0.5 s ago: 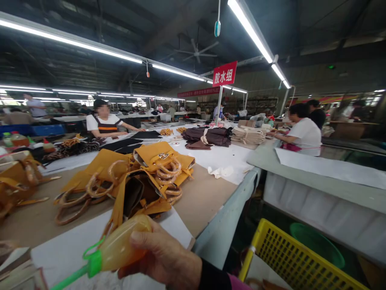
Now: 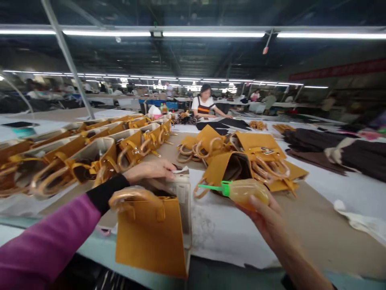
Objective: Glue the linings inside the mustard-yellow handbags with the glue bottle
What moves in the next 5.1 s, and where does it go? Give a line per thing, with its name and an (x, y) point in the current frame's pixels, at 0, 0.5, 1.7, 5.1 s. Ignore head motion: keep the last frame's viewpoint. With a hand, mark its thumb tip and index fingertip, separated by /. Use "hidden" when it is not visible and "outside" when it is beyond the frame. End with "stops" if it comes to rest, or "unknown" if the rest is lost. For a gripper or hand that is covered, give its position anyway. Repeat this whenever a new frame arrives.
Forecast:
glue bottle with green nozzle: (246, 193) (228, 185) (224, 190) (223, 226)
mustard-yellow handbag with brown lining: (154, 224) (149, 242) (148, 248) hidden
left hand: (174, 179)/(171, 182) (171, 189)/(169, 191) (172, 190)/(171, 192) unknown
right hand: (249, 194)/(247, 182) (229, 186)/(232, 172) (223, 192)/(228, 177) (221, 228)/(224, 211)

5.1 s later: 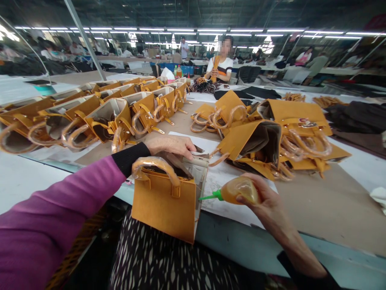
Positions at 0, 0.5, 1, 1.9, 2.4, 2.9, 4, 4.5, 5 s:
glue bottle with green nozzle: (238, 192) (234, 199) (224, 165) (205, 163) (200, 168) (205, 173) (213, 187) (230, 184) (209, 173)
mustard-yellow handbag with brown lining: hidden (159, 204) (150, 161) (152, 160) (151, 160) (151, 161) (144, 178) (141, 174) hidden
right hand: (237, 194)/(241, 179) (235, 201)/(236, 182) (225, 169)/(230, 158) (211, 164)/(214, 159) (208, 166)/(205, 164) (214, 171)/(207, 169) (221, 188)/(215, 177) (237, 186)/(229, 178) (214, 178)/(206, 165)

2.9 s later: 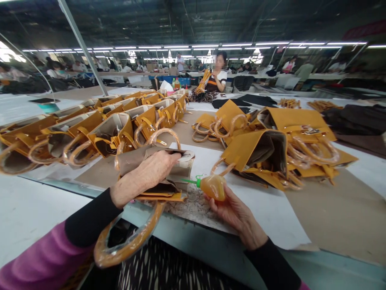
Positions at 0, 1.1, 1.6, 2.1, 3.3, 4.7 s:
glue bottle with green nozzle: (213, 187) (224, 204) (241, 200) (218, 188) (212, 205) (209, 191)
mustard-yellow handbag with brown lining: (157, 177) (150, 198) (148, 193) hidden (147, 189) (141, 189)
left hand: (171, 163)/(177, 162) (168, 153)/(169, 159) (168, 150)/(169, 157) unknown
right hand: (222, 185)/(214, 181) (233, 205)/(225, 191) (250, 202)/(240, 193) (225, 193)/(214, 179) (218, 207)/(208, 192) (206, 195)/(211, 180)

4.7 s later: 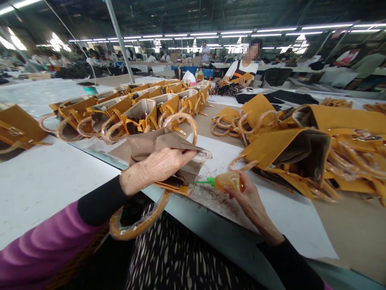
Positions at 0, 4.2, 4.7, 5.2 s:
glue bottle with green nozzle: (228, 182) (230, 212) (230, 224) (228, 205)
mustard-yellow handbag with brown lining: (166, 167) hidden (158, 186) (159, 188)
right hand: (225, 185)/(230, 173) (229, 209)/(229, 202) (228, 222)/(228, 211) (225, 203)/(231, 194)

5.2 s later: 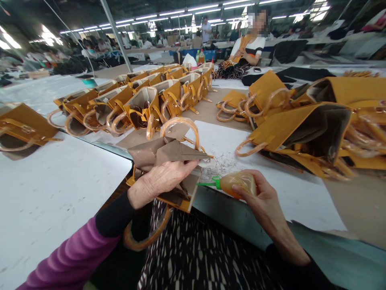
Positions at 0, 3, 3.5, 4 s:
glue bottle with green nozzle: (237, 185) hidden (335, 205) (322, 196)
mustard-yellow handbag with brown lining: (168, 173) (189, 140) (194, 146) (200, 154)
left hand: (177, 169)/(194, 161) (185, 103)/(187, 102) (204, 169)/(213, 171) unknown

